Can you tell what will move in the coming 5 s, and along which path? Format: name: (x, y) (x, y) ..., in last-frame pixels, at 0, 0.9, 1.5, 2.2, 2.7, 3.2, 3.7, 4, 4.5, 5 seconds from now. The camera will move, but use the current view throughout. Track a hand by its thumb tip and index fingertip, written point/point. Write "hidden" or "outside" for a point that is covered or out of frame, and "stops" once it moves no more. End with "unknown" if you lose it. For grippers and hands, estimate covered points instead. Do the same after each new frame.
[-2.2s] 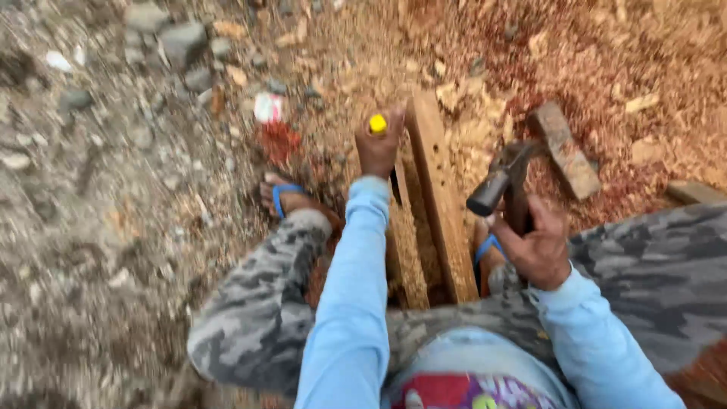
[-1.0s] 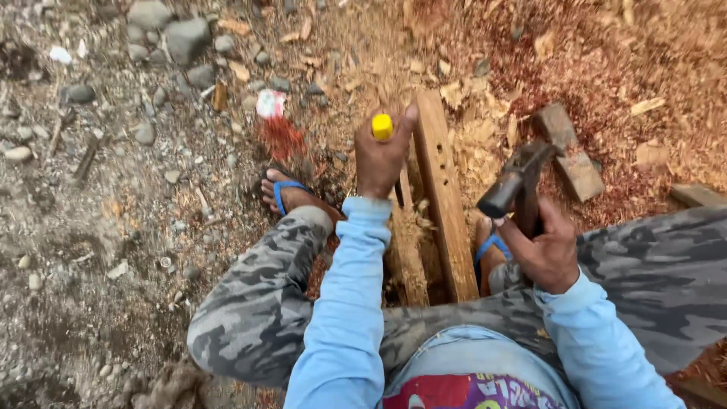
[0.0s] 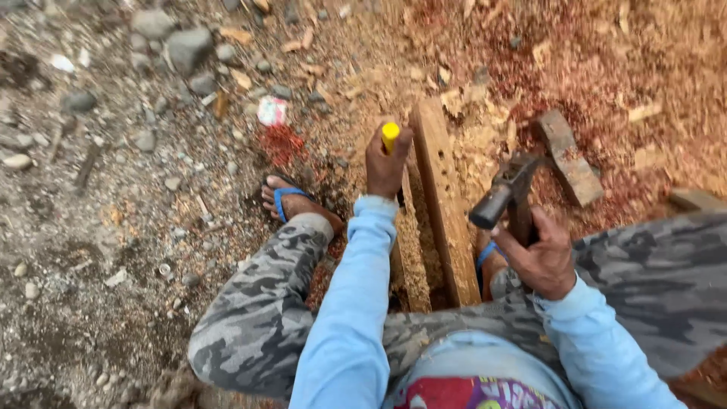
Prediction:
claw hammer with wooden handle: (517, 202) (533, 203) (516, 195) (493, 142) (414, 92) (432, 152) (494, 162) (509, 195) (529, 201) (518, 237)
yellow-handled chisel: (391, 141) (380, 141) (391, 140) (390, 137) (385, 129) (399, 170) (384, 179) (365, 175) (456, 241) (384, 217)
left hand: (403, 133)/(402, 141) (386, 133)/(396, 133) (410, 126)/(406, 135) (406, 123)/(403, 126) (405, 120)/(400, 130) (418, 161)/(413, 161) (406, 166)/(401, 180) (390, 155)/(386, 178) (476, 252)/(471, 236) (417, 208)/(404, 222)
right hand: (495, 233)/(505, 218) (507, 223)/(516, 215) (495, 223)/(511, 211) (487, 181)/(502, 137) (430, 114)/(422, 93) (470, 160)/(445, 132) (488, 194)/(503, 163) (496, 228)/(513, 201) (509, 225)/(534, 197) (494, 251)/(519, 231)

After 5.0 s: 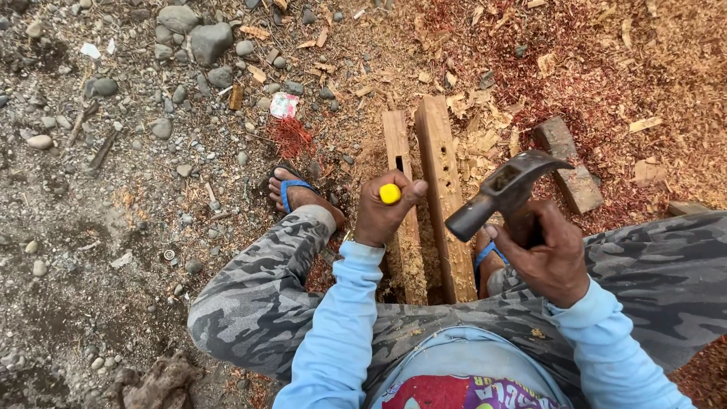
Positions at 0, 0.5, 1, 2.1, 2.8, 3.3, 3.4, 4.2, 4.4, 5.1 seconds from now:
claw hammer with wooden handle: (518, 216) (463, 219) (452, 225) (484, 186) (503, 195) (464, 216) (446, 212) (456, 215) (463, 206) (491, 196)
yellow-handled chisel: (391, 195) (403, 209) (408, 204) (412, 202) (414, 195) (411, 206) (409, 200) (401, 155) (398, 142) (416, 243)
left hand: (422, 186)/(409, 202) (433, 209)/(417, 209) (430, 199)/(423, 200) (424, 184)/(420, 184) (443, 188)/(431, 198) (441, 205)/(436, 202) (437, 199)/(434, 198) (437, 208)/(436, 209) (423, 140)/(422, 134) (435, 248)/(441, 237)
right hand: (494, 230)/(519, 210) (466, 243)/(470, 206) (457, 234)/(444, 198) (486, 204)/(493, 194) (482, 216)/(503, 206) (472, 238)/(477, 218) (472, 235)/(475, 214) (480, 244)/(482, 221) (475, 226)/(482, 207) (489, 215)/(498, 199)

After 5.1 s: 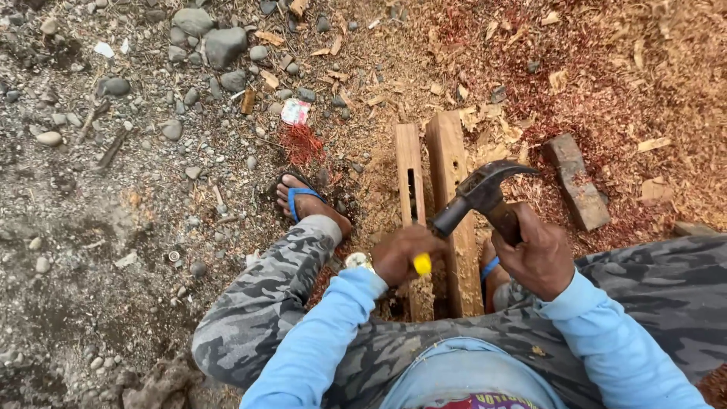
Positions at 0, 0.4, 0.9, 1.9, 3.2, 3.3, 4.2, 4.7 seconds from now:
claw hammer with wooden handle: (500, 216) (505, 221) (546, 201) (517, 177) (549, 204) (568, 212) (562, 253) (567, 254)
yellow-handled chisel: (420, 257) (420, 260) (380, 166) (395, 240) (416, 263) stops
wooden-handled chisel: hidden hidden hidden hidden (388, 154) (434, 164) (467, 203) (458, 194)
left hand: (440, 263)/(447, 252) (429, 259)/(442, 255) (359, 149)/(353, 114) (388, 211)/(383, 208) (413, 163)/(409, 138) (453, 178)/(455, 137) (466, 226)/(487, 186) (487, 216)/(481, 186)
right hand: (496, 235)/(507, 220) (499, 235)/(512, 215) (511, 215)/(521, 196) (486, 195)/(497, 178) (508, 217)/(522, 192) (523, 226)/(536, 198) (525, 268)/(546, 236) (527, 267)/(549, 243)

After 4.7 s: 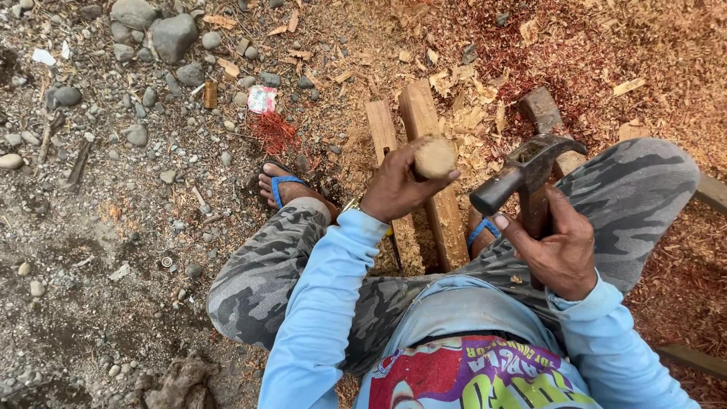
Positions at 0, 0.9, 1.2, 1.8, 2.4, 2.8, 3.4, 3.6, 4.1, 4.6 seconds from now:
claw hammer with wooden handle: (534, 202) (519, 203) (514, 204) (463, 196) (433, 198) (436, 203) (458, 209) (434, 199) (432, 198) (485, 187)
wooden-handled chisel: (427, 162) (424, 178) (423, 180) (402, 171) (390, 180) (383, 185) (397, 189) (392, 180) (383, 163) (407, 160)
left hand: (457, 178)/(448, 151) (454, 191)/(441, 180) (446, 193)/(442, 164) (415, 167)/(430, 163) (412, 193)/(406, 193) (411, 189)/(411, 185) (426, 196)/(423, 191) (418, 197)/(414, 193) (409, 178)/(407, 172) (429, 169)/(430, 155)
right hand: (500, 220)/(517, 195) (491, 223)/(507, 194) (487, 222)/(508, 186) (473, 217)/(471, 183) (459, 226)/(456, 191) (452, 228)/(456, 200) (464, 225)/(469, 195) (456, 225)/(458, 200) (450, 228)/(456, 205) (486, 210)/(501, 177)

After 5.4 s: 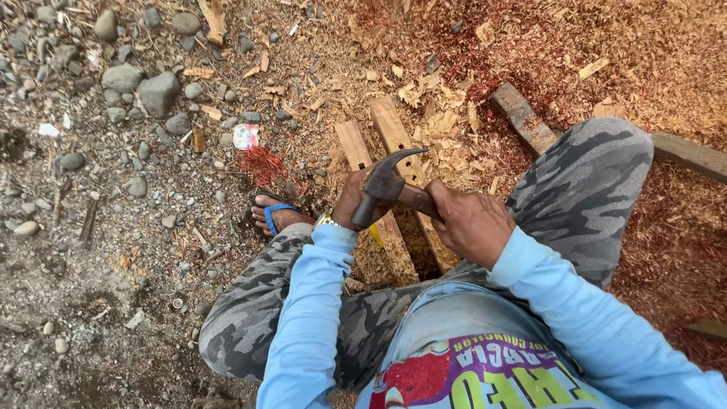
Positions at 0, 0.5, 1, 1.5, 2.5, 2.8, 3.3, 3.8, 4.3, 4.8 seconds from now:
claw hammer with wooden handle: (413, 197) (408, 199) (400, 206) (407, 206) (451, 184) (445, 184) (429, 184) (401, 196) (402, 188) (433, 184)
wooden-handled chisel: hidden hidden hidden (364, 189) (380, 164) (378, 165) (372, 170) (371, 174) (370, 177) (370, 180)
left hand: (399, 196)/(396, 180) (392, 186)/(392, 183) (390, 191)/(388, 189) (370, 188)/(382, 191) (402, 170)/(399, 152) (404, 171)/(400, 158) (401, 175)/(401, 154) (389, 177)/(387, 164) (380, 178)/(378, 167) (398, 183)/(396, 162)
right hand: (439, 219)/(442, 203) (424, 220)/(428, 198) (428, 227)/(425, 199) (422, 222)/(422, 200) (456, 204)/(460, 172) (453, 205)/(464, 165) (440, 199)/(442, 181) (435, 218)/(432, 194) (425, 213)/(425, 190) (445, 203)/(449, 184)

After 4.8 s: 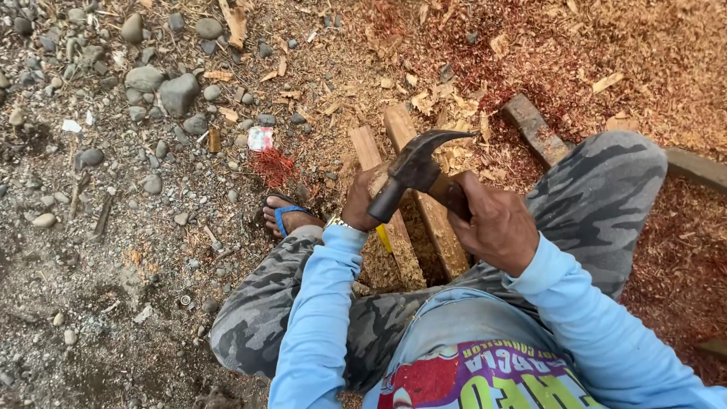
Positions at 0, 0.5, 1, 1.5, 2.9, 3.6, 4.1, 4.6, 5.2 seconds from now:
claw hammer with wooden handle: (441, 189) (407, 197) (453, 174) (465, 188) (407, 199) (405, 199) (392, 205) (417, 196) (450, 201)
wooden-handled chisel: (378, 184) (382, 168) (386, 153) (390, 163) hidden hidden hidden (389, 203) (386, 171)
left hand: (406, 188)/(404, 167) (396, 198)/(396, 191) (407, 155)/(400, 144) (415, 169)/(407, 152) (374, 162)/(389, 171) (394, 181)/(389, 176) (385, 176)/(383, 165) (395, 206)/(389, 178) (411, 175)/(405, 158)
right hand: (452, 208)/(457, 188) (426, 224)/(429, 199) (457, 196)/(465, 174) (461, 208)/(470, 187) (434, 219)/(436, 197) (430, 220)/(428, 199) (425, 223)/(422, 204) (428, 215)/(434, 197) (456, 219)/(465, 189)

